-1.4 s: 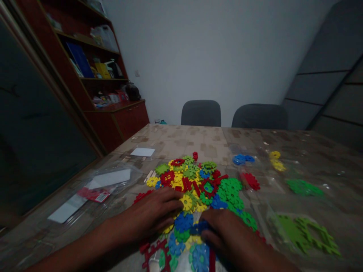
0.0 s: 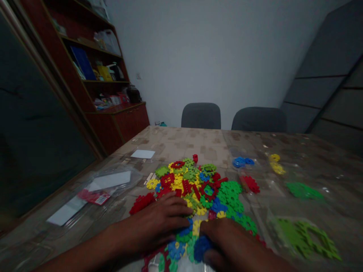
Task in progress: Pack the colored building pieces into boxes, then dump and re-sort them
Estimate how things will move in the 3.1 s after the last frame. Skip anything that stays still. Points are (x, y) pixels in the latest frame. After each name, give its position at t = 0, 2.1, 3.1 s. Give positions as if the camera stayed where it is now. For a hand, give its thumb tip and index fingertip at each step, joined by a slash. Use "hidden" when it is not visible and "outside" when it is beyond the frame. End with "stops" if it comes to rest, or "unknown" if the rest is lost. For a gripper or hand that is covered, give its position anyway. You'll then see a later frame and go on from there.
small bunch of blue gears: (202, 248) (245, 161) (245, 161)
bunch of red gears: (258, 240) hidden (236, 238)

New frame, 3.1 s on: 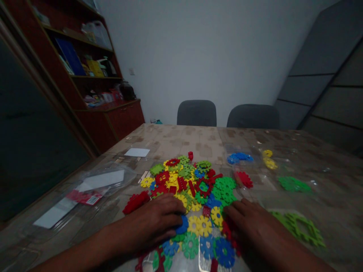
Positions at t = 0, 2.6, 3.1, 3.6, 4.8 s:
bunch of red gears: (229, 231) (243, 176) stops
left hand: (179, 233)/(185, 229) (167, 201)/(179, 201) (157, 217)/(175, 197) (171, 214)/(179, 206) (173, 222)/(187, 216)
right hand: (233, 227)/(226, 224) (256, 174)/(246, 170) (212, 253)/(201, 241) (224, 222)/(215, 224) (207, 231)/(197, 214)

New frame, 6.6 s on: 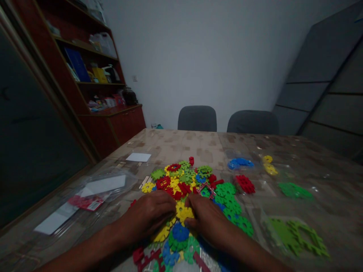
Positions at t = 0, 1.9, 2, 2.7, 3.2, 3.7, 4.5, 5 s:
bunch of yellow gears: (185, 214) (287, 155) (282, 160) (273, 166) stops
stack of blue gears: hidden (217, 210) (217, 210) (217, 210) (217, 210) (212, 219) (228, 249) (227, 247)
left hand: (173, 213)/(178, 218) (175, 211)/(181, 215) (174, 211)/(181, 215) (188, 254)/(204, 245) (195, 257)/(202, 263) (196, 253)/(205, 255) stops
right hand: (189, 223)/(184, 206) (285, 146)/(290, 160) (287, 145)/(289, 160) unknown

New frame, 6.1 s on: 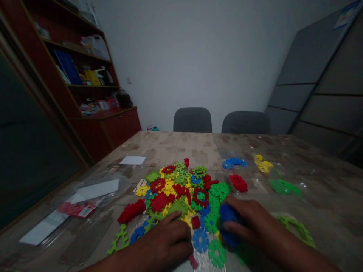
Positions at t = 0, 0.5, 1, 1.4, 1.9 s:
stack of blue gears: (229, 224) (241, 186) (238, 158) (233, 163) (233, 163)
left hand: (188, 254)/(197, 255) (188, 255)/(197, 256) (186, 256)/(194, 257) (186, 249)/(191, 254) (157, 197)/(166, 184)
right hand: (227, 226)/(223, 220) (232, 181)/(236, 183) (237, 147)/(237, 151) (239, 176)/(233, 173) (225, 268)/(212, 237)

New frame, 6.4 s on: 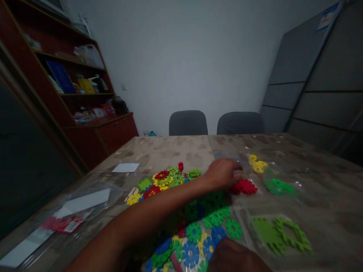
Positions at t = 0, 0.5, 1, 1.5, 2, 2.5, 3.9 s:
bunch of blue gears: (218, 236) (218, 236) (218, 236) (208, 245) (210, 242) (213, 247) (239, 156)
left hand: (240, 177)/(242, 171) (154, 178)/(158, 175) (138, 218)/(158, 199) (161, 227)/(172, 221) (166, 260)/(179, 249) (165, 259)/(174, 251) (166, 255)/(177, 247)

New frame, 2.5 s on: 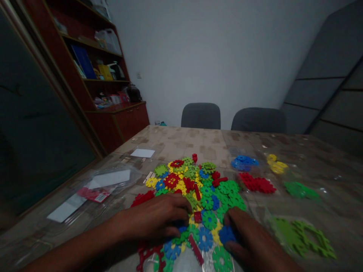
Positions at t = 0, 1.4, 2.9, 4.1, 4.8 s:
bunch of blue gears: (227, 235) (260, 153) (247, 160) stops
bunch of green gears: hidden (188, 239) (188, 239) (196, 242) (203, 238)
left hand: (183, 237)/(191, 232) (183, 234)/(194, 230) (177, 217)/(188, 221) (180, 218)/(184, 218) (180, 221)/(186, 221)
right hand: (233, 243)/(225, 229) (255, 154)/(255, 157) (230, 270)/(215, 253) (206, 263)/(192, 229) (209, 245)/(199, 232)

